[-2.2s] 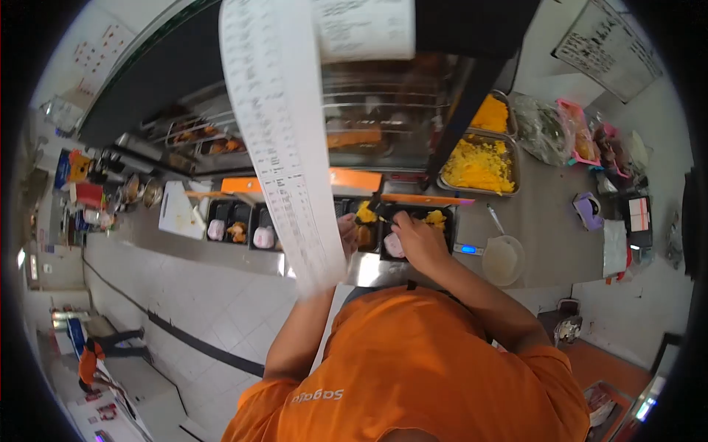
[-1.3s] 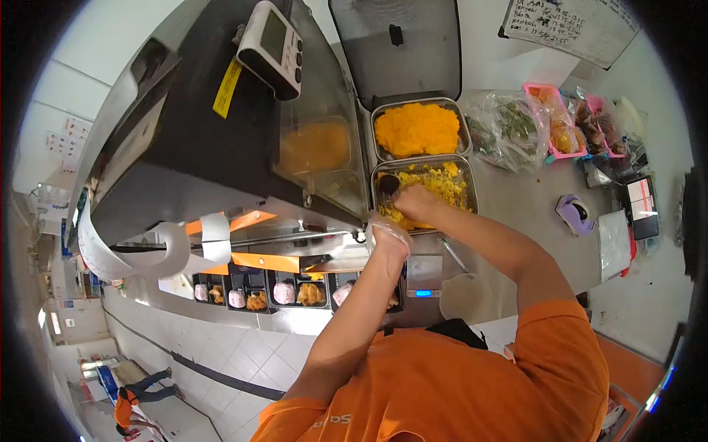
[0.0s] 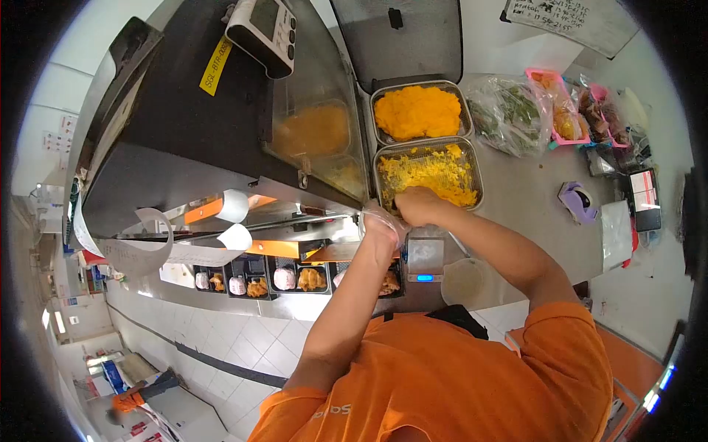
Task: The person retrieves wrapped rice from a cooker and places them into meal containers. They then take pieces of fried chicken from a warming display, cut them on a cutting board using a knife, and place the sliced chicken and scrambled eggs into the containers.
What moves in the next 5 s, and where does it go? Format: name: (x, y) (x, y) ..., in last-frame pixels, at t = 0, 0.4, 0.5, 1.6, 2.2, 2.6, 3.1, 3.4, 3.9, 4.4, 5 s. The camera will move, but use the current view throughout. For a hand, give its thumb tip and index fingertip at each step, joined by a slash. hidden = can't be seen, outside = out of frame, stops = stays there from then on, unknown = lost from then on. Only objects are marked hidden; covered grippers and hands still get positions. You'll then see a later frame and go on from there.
black serving scoop: (394, 194) (394, 204) (401, 200) (397, 182) (401, 202) (392, 198) (411, 193) (358, 272) (253, 255) (250, 255) (258, 285)
portion of scrambled eggs: hidden hidden hidden hidden hidden hidden (399, 188) (348, 260) (288, 264) (257, 266) (257, 266)
left hand: (379, 193)/(398, 183) (379, 201)/(396, 191) (379, 197)/(395, 186) (398, 204)/(407, 193) (389, 201)/(402, 193) (384, 202)/(396, 192) (389, 207)/(402, 199) (316, 283)/(339, 281) (230, 270)/(241, 269) (239, 254)/(254, 252) (232, 259)/(245, 253)
right hand: (409, 214)/(408, 211) (400, 202)/(403, 206) (408, 194)/(409, 197) (411, 195)/(413, 197) (401, 208)/(404, 210) (392, 196)/(391, 204) (428, 192)/(433, 198) (372, 276)/(367, 274) (261, 277)/(260, 274) (256, 276)/(257, 273) (268, 295)/(273, 295)

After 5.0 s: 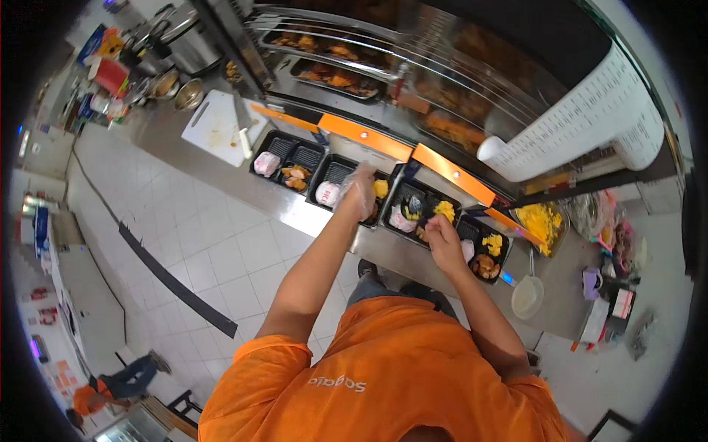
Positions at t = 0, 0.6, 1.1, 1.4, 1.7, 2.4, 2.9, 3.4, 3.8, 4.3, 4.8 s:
black serving scoop: (417, 209) (562, 222) (546, 211) (532, 214) (532, 212) (528, 212) (548, 209) (478, 252) (321, 143) (317, 141) (496, 268)
portion of scrambled eggs: hidden hidden hidden hidden hidden hidden (535, 205) (455, 251) (308, 157) stops
left hand: (368, 163)/(381, 167) (561, 263)/(558, 266) (539, 238)/(540, 238) (544, 240)/(544, 240) (541, 240)/(541, 242) (536, 240)/(534, 241) (544, 253)/(540, 245) (408, 241)/(410, 235) (289, 143)/(305, 145) (299, 133)/(312, 144) (326, 191)/(351, 195)
right hand: (429, 225)/(428, 228) (563, 234)/(561, 235) (544, 223)/(541, 222) (528, 222)/(526, 222) (530, 211)/(527, 216) (526, 220)/(525, 221) (553, 209)/(552, 211) (485, 246)/(482, 247) (325, 164)/(325, 163) (323, 156)/(325, 154) (503, 267)/(497, 271)

